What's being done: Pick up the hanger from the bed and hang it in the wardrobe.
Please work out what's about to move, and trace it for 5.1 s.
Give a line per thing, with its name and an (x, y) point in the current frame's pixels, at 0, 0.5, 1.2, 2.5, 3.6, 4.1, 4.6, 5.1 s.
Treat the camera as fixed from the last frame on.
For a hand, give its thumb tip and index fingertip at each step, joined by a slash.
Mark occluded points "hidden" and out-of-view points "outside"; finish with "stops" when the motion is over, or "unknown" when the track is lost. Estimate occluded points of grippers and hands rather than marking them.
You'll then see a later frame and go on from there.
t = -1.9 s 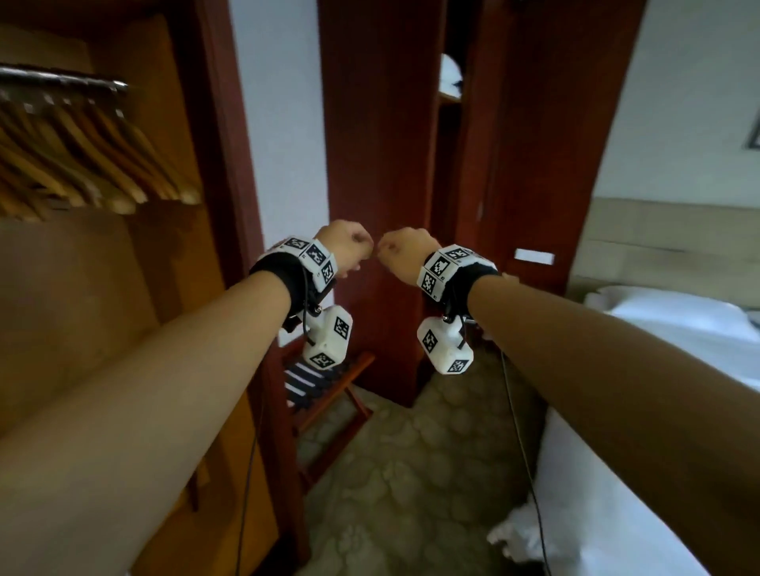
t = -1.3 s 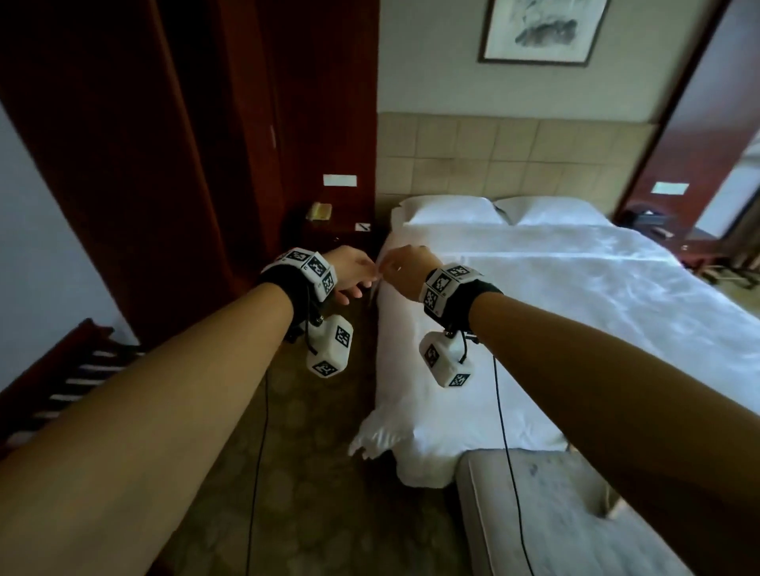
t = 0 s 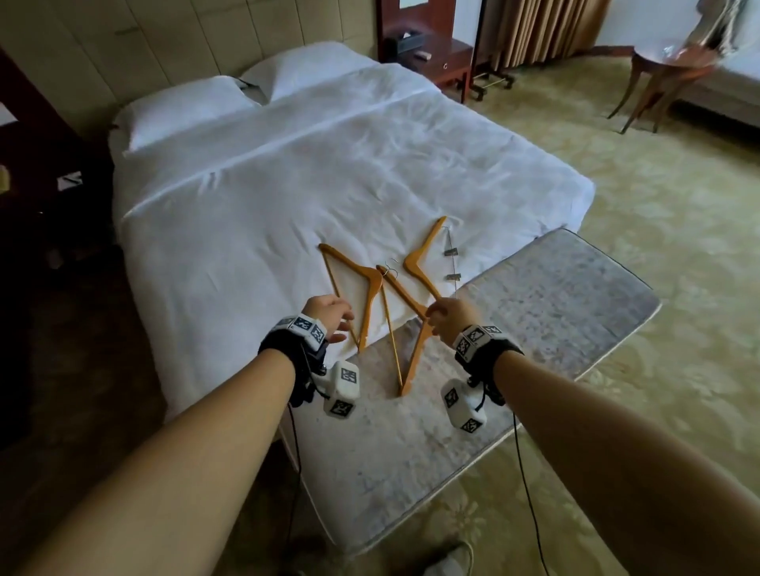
wooden hanger with crossbar: (412, 321) (412, 321) (412, 321) (433, 349) (279, 140) outside hidden hidden
left hand: (346, 308)/(353, 311) (396, 324)/(400, 322) (392, 328)/(392, 327) (396, 313)/(397, 322) (331, 143)/(316, 141) outside unknown
right hand: (433, 317)/(423, 323) (481, 332)/(475, 338) (446, 333)/(444, 337) (450, 356)/(453, 357) (380, 107)/(370, 108) outside unknown

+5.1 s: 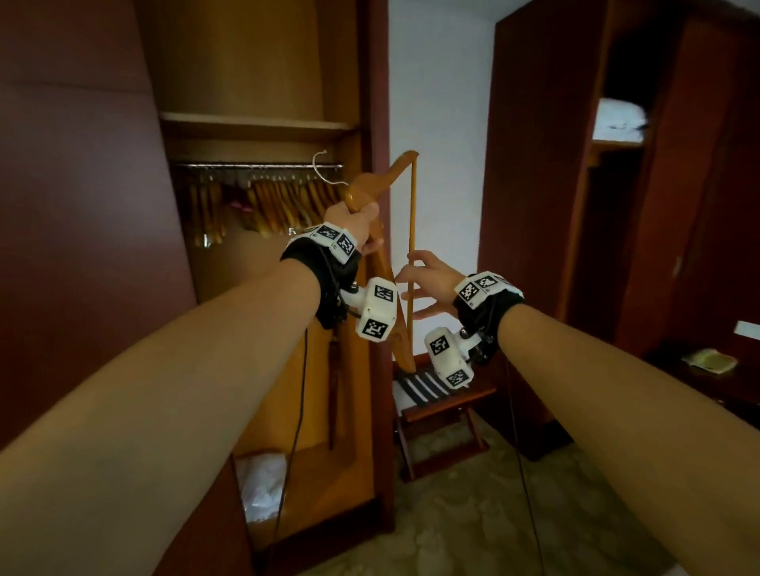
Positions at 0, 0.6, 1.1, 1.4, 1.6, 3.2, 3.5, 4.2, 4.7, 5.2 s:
wooden hanger with crossbar: (382, 214) (295, 196) (286, 197) (268, 182) (249, 182) hidden hidden (186, 192) (190, 197) (190, 197)
left hand: (375, 204)/(372, 210) (296, 193)/(299, 202) (292, 203)/(293, 205) (260, 203)/(262, 205) (237, 205)/(238, 206) unknown
right hand: (394, 280)/(403, 259) (332, 252)/(337, 222) (312, 235)/(308, 226) (284, 220)/(281, 217) (262, 212)/(261, 212) (216, 209)/(212, 208) (220, 213)/(217, 213) (230, 220)/(222, 215) stops

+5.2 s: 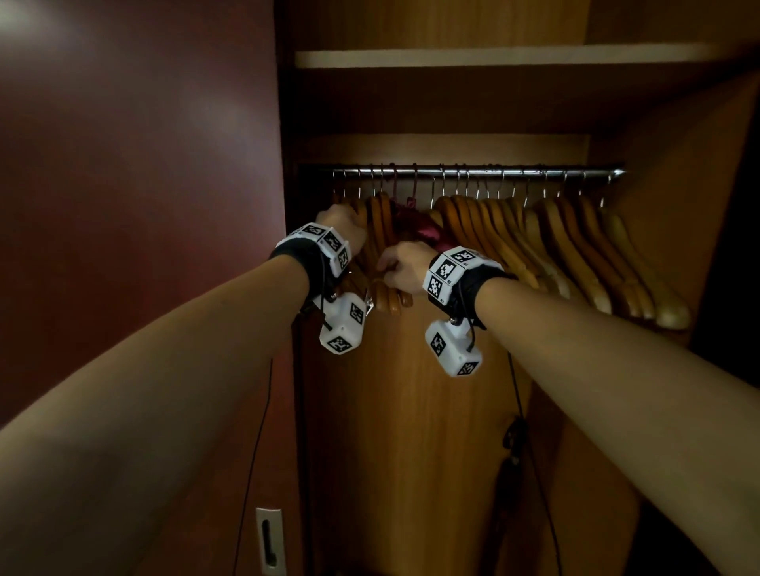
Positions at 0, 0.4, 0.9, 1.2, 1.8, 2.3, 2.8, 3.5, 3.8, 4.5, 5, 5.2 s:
left hand: (358, 228)/(359, 230) (433, 273)/(442, 272) (620, 370)/(641, 372) outside unknown
right hand: (383, 276)/(376, 269) (443, 296)/(443, 314) (654, 402)/(628, 401) outside unknown

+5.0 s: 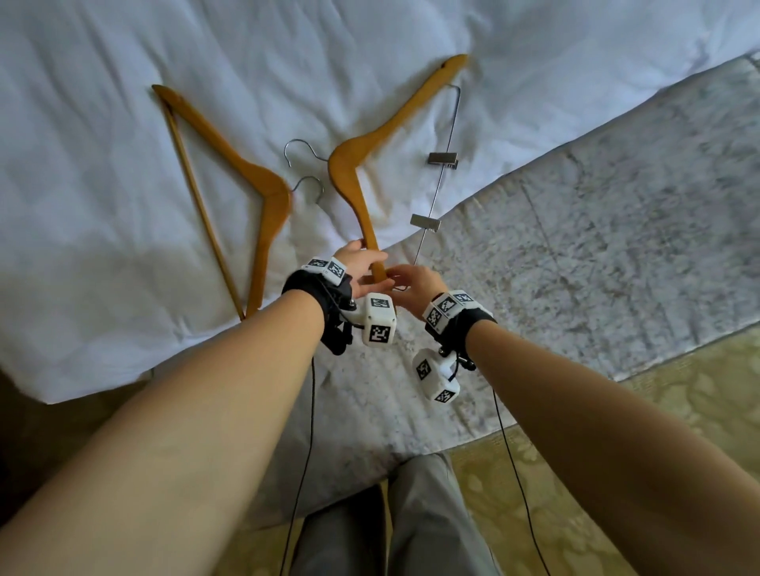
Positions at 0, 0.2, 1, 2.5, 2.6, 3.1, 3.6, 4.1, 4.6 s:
wooden hanger with metal clips: (370, 163) (362, 168) (113, 155) hidden hidden hidden hidden hidden hidden
left hand: (388, 257)/(382, 250) (378, 270)/(370, 262) (7, 319)/(18, 334) unknown
right hand: (382, 294)/(379, 285) (372, 304)/(373, 287) (170, 268)/(150, 251) unknown

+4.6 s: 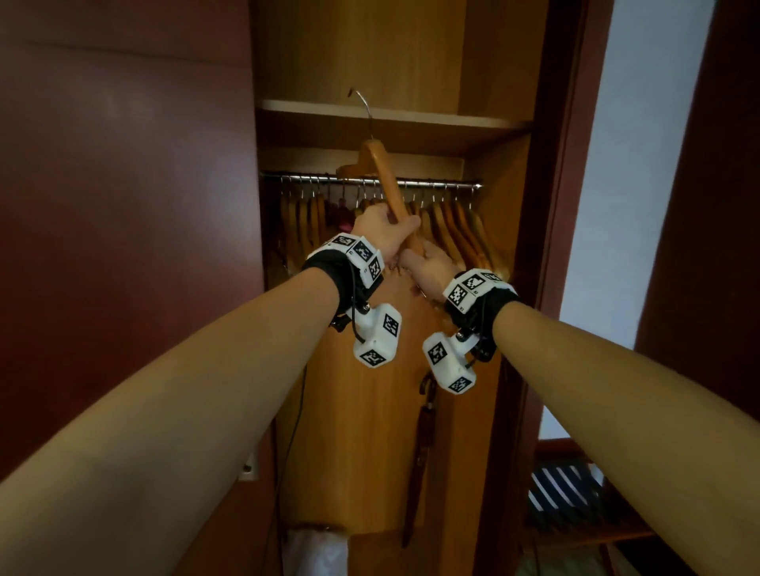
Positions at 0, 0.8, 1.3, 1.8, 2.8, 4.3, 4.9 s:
wooden hanger with metal clips: (386, 184) (331, 195) (310, 199) (293, 196) (292, 207) (261, 222) hidden
right hand: (395, 249)/(396, 251) (336, 257)/(341, 256) (334, 239)/(328, 233) (318, 223)/(316, 213) (318, 234)/(314, 225) (431, 280)/(434, 276) outside

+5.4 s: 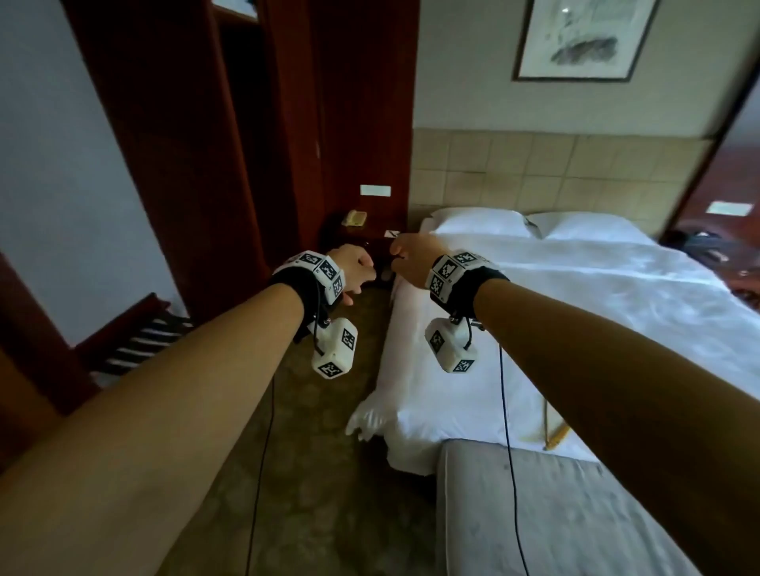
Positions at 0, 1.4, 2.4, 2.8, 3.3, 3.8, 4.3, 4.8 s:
wooden hanger with crossbar: (556, 430) (556, 430) (556, 430) (556, 424) (505, 392) (427, 371) (331, 398) (181, 428)
left hand: (372, 273)/(373, 266) (548, 360)/(550, 363) (557, 422)/(552, 436) (560, 425)/(562, 431) (554, 389)/(554, 392) (470, 386)/(457, 379) (363, 410)/(339, 397) (191, 475)/(185, 489)
right hand: (392, 263)/(391, 251) (595, 387)/(591, 388) (559, 431)/(559, 431) (564, 433)/(568, 429) (582, 415)/(577, 413) (548, 396)/(543, 394) (446, 388)/(430, 385) (266, 363)/(242, 359)

